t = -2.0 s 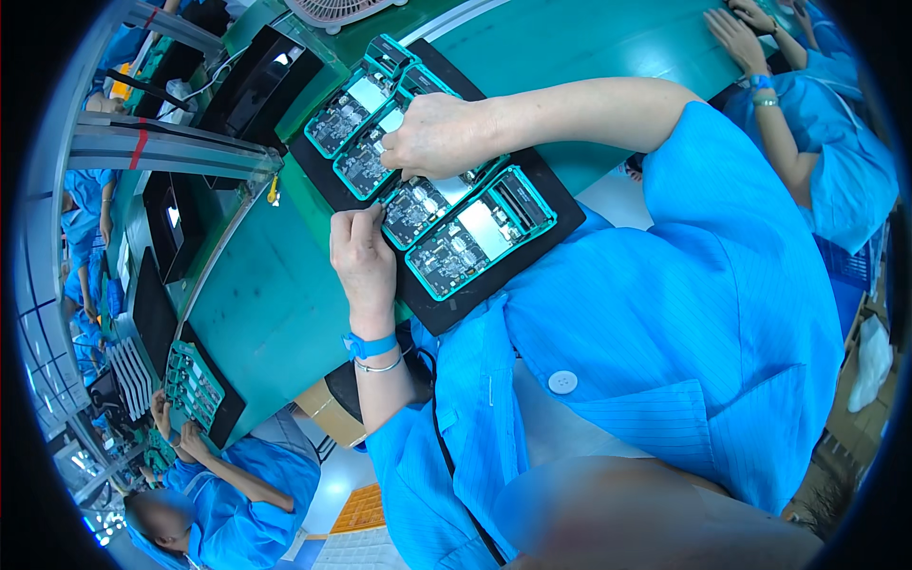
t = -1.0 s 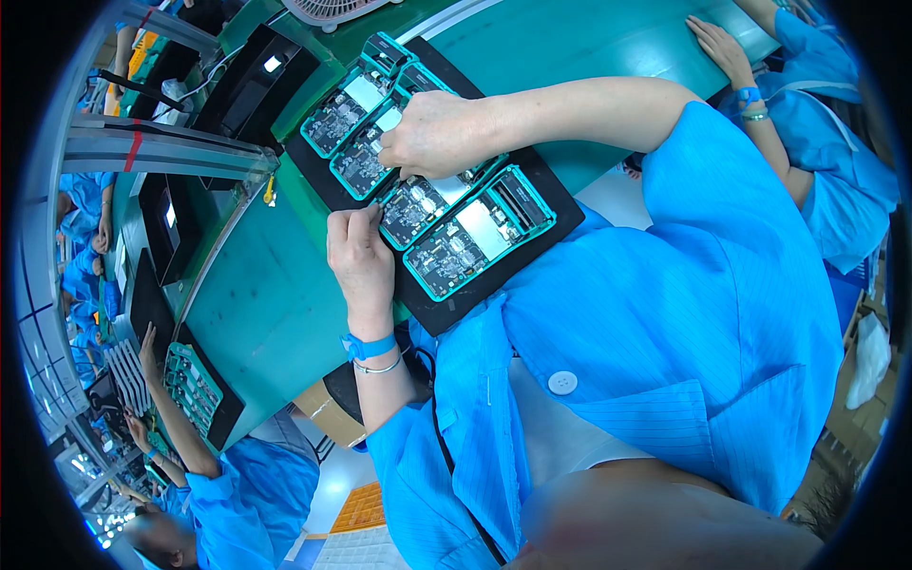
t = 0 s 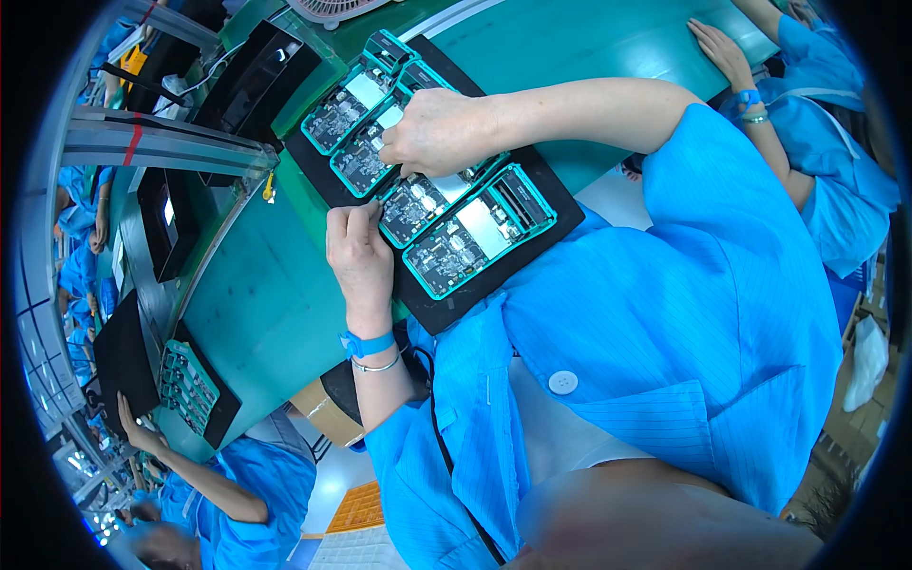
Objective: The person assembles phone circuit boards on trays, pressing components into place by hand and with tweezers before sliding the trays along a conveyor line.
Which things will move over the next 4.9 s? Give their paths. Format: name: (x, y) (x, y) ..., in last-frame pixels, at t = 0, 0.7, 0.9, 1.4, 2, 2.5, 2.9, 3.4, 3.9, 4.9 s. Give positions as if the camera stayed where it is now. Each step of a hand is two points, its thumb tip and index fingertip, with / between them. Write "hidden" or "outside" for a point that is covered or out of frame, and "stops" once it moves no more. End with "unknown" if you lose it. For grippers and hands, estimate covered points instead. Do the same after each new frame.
black metal tweezers: (392, 180) (392, 180) (392, 178) (391, 181) (432, 223) (432, 227) (432, 228) (431, 229) (431, 230) hidden
small green pry stick: (380, 198) (380, 199) (381, 198) (384, 202) (413, 243) (416, 250) (417, 252) (417, 252) (418, 251) (399, 239)
left hand: (374, 216)/(376, 208) (373, 217)/(374, 208) (374, 215)/(376, 208) (371, 218)/(377, 210) (402, 257)/(407, 246) (410, 266)/(414, 256) (411, 268)/(415, 257) (411, 269)/(415, 261) (408, 270)/(415, 256) (391, 263)/(383, 241)
right hand: (409, 172)/(408, 155) (409, 173)/(409, 155) (409, 172)/(410, 155) (409, 173)/(409, 157) (453, 219)/(452, 199) (452, 224)/(454, 204) (451, 226)/(451, 205) (452, 221)/(447, 204) (453, 217)/(449, 206) (507, 94)/(500, 82)

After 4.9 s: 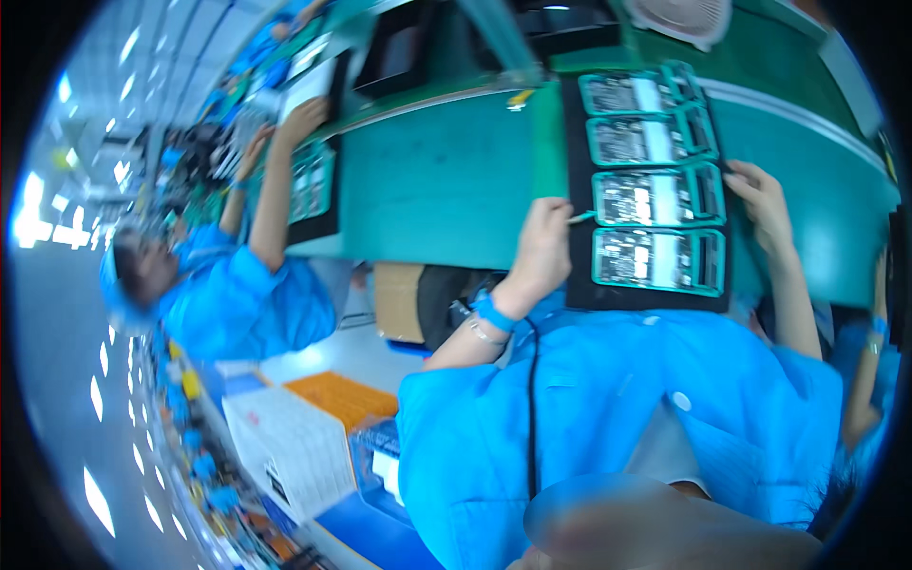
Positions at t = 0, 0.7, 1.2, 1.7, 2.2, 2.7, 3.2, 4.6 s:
black tray of four teal phone housings: (648, 178) (795, 163) (771, 165) (730, 225) stops
black metal tweezers: hidden hidden hidden hidden hidden hidden (539, 123) (624, 108)
small green pry stick: (580, 218) (603, 218) (613, 213) (598, 203) hidden hidden hidden (566, 124)
left hand: (559, 230)/(568, 209) (595, 231)/(599, 211) (603, 219)/(610, 202) (602, 219)/(597, 197) (603, 220)/(594, 203) (605, 221)/(595, 204) (595, 213)/(590, 192) (584, 162)/(567, 112)
right hand: (730, 178)/(728, 166) (837, 167)/(832, 161) (740, 78)/(750, 83) (527, 137)/(540, 139) (541, 137)/(553, 145) (550, 146)/(562, 153) (531, 133)/(539, 132) (618, 110)/(627, 108)

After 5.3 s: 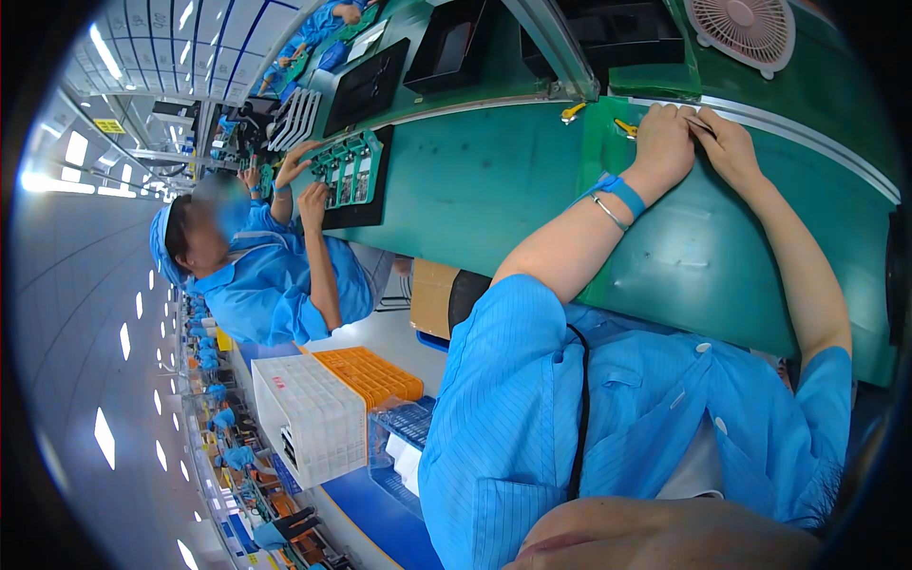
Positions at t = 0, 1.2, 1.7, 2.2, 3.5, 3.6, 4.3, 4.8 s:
left hand: (688, 132)/(689, 124) (709, 146)/(705, 133) (702, 146)/(711, 133) (703, 148)/(699, 137) stops
right hand: (694, 125)/(687, 111) (710, 113)/(719, 129) (710, 132)/(704, 129) (700, 127)/(707, 128) stops

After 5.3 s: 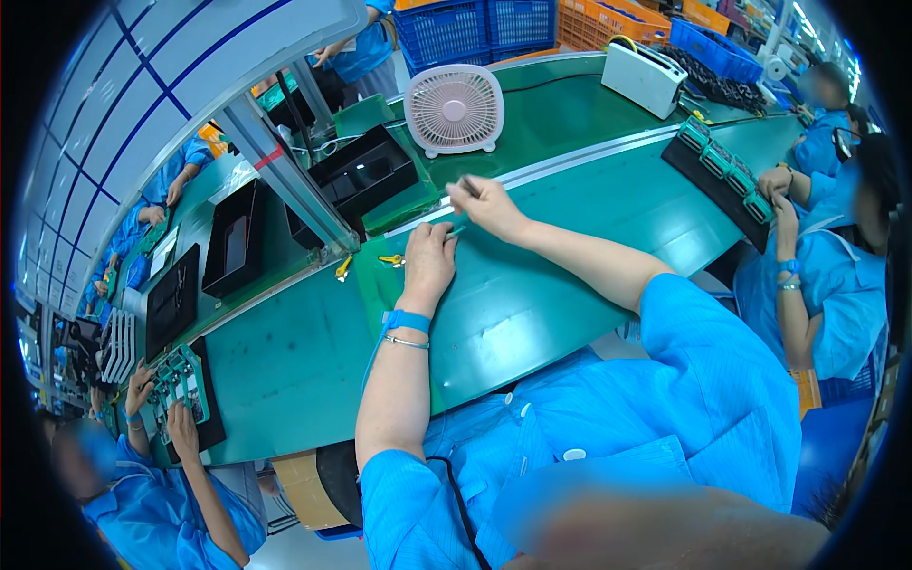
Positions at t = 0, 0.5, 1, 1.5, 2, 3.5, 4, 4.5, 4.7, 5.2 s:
black metal tweezers: (467, 187) (757, 222) (761, 257) (744, 275) (748, 293) (752, 301) (751, 301) (752, 302) (756, 295) (759, 286)
right hand: (447, 190)/(458, 206) (774, 261)/(728, 404) (792, 326)/(756, 424) (775, 348)/(732, 442) (773, 375)/(722, 461) (756, 433)/(709, 481) (767, 432)/(724, 476) (791, 418)/(753, 455) (804, 394)/(769, 432) (818, 348)/(791, 385)

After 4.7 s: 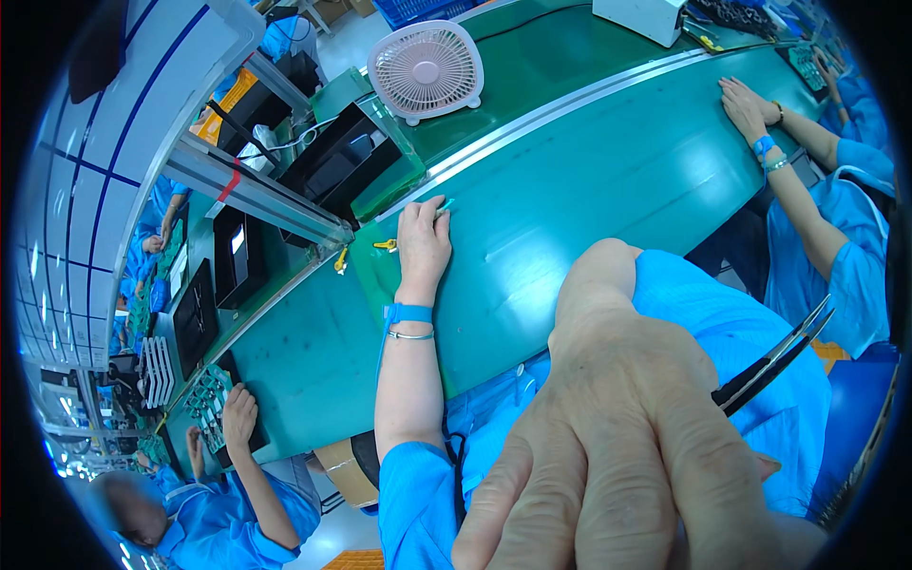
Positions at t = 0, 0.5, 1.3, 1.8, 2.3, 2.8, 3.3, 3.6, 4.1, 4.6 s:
black tray of four teal phone housings: (218, 406) (218, 406) (218, 406) (218, 406) (218, 406) (307, 396) (324, 386) (321, 395) (323, 392) (342, 383)
black metal tweezers: (771, 361) (780, 330) (772, 305) (679, 304) (423, 304) (341, 301) (337, 287) (335, 279) (373, 281) (274, 276)
small green pry stick: (446, 205) (448, 205) (451, 204) (454, 199) (350, 327) (280, 429) (292, 451) (300, 465) (307, 421) (265, 307)
right hand: (767, 541)/(726, 546) (823, 463)/(784, 477) (788, 408)/(766, 413) (759, 338)/(748, 339) (684, 188)/(700, 220) (330, 327)/(345, 335) (329, 314)/(344, 313) (333, 315)/(343, 307) (364, 305)/(378, 309) (280, 279)/(291, 266)

